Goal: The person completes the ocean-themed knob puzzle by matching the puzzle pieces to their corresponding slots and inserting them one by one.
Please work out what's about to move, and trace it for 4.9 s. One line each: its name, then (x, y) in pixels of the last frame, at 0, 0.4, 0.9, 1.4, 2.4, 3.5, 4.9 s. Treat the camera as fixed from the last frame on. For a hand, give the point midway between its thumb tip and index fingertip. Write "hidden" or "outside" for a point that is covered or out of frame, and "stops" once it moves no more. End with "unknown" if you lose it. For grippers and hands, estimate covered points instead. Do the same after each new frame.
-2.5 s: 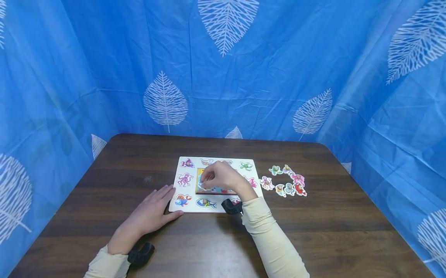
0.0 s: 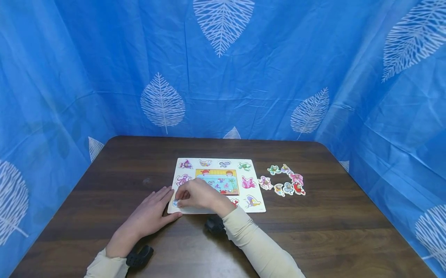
right hand: (178, 203) (184, 194) (201, 181) (215, 172) (244, 166) (260, 173) (265, 182)

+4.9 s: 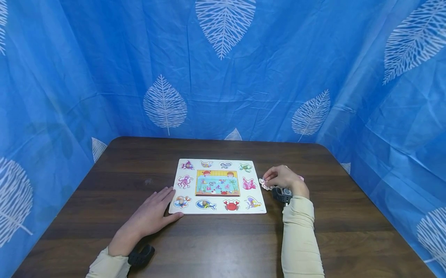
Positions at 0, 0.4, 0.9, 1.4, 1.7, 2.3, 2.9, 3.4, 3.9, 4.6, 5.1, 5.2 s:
pink octopus puzzle piece: (266, 183) (263, 179) (256, 174) (247, 172) (242, 172) (232, 173) (223, 173) (214, 175) (205, 179) (190, 183) (185, 183) (184, 183)
right hand: (266, 183) (264, 178) (257, 174) (247, 172) (242, 172) (232, 173) (222, 173) (213, 176) (204, 180) (190, 183) (185, 183) (184, 183)

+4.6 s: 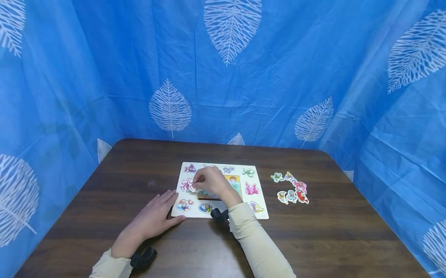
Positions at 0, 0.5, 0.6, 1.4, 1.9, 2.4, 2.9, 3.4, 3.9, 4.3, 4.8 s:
right hand: (193, 186) (188, 186) (188, 186) (186, 185) (185, 185) (185, 186) (188, 180) (197, 173) (212, 165) (222, 163) (234, 163)

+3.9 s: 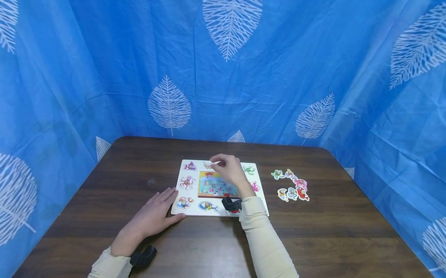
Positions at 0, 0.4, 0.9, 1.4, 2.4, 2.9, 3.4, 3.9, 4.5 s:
right hand: (212, 163) (222, 161) (234, 161) (244, 162) (265, 162) (274, 164) (279, 167) (279, 170) (276, 171)

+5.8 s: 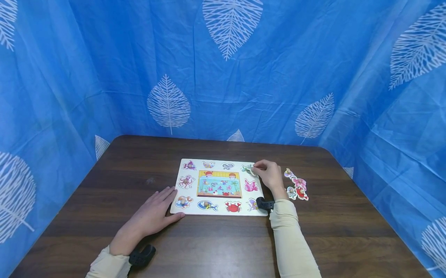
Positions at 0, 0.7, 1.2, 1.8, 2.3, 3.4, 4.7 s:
right hand: (255, 168) (251, 169) (249, 168) (249, 167) (255, 164) (277, 165) (285, 174)

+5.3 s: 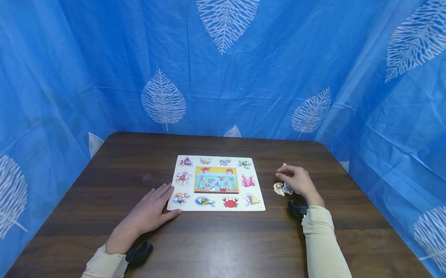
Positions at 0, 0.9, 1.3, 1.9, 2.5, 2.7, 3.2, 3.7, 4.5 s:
orange shell puzzle piece: (279, 188) (279, 189) (278, 188) (275, 180) (268, 175) (264, 172) (256, 172) (246, 170) (230, 169)
right hand: (279, 175) (279, 188) (277, 186) (276, 181) (270, 176) (265, 173) (256, 172) (248, 171) (232, 170)

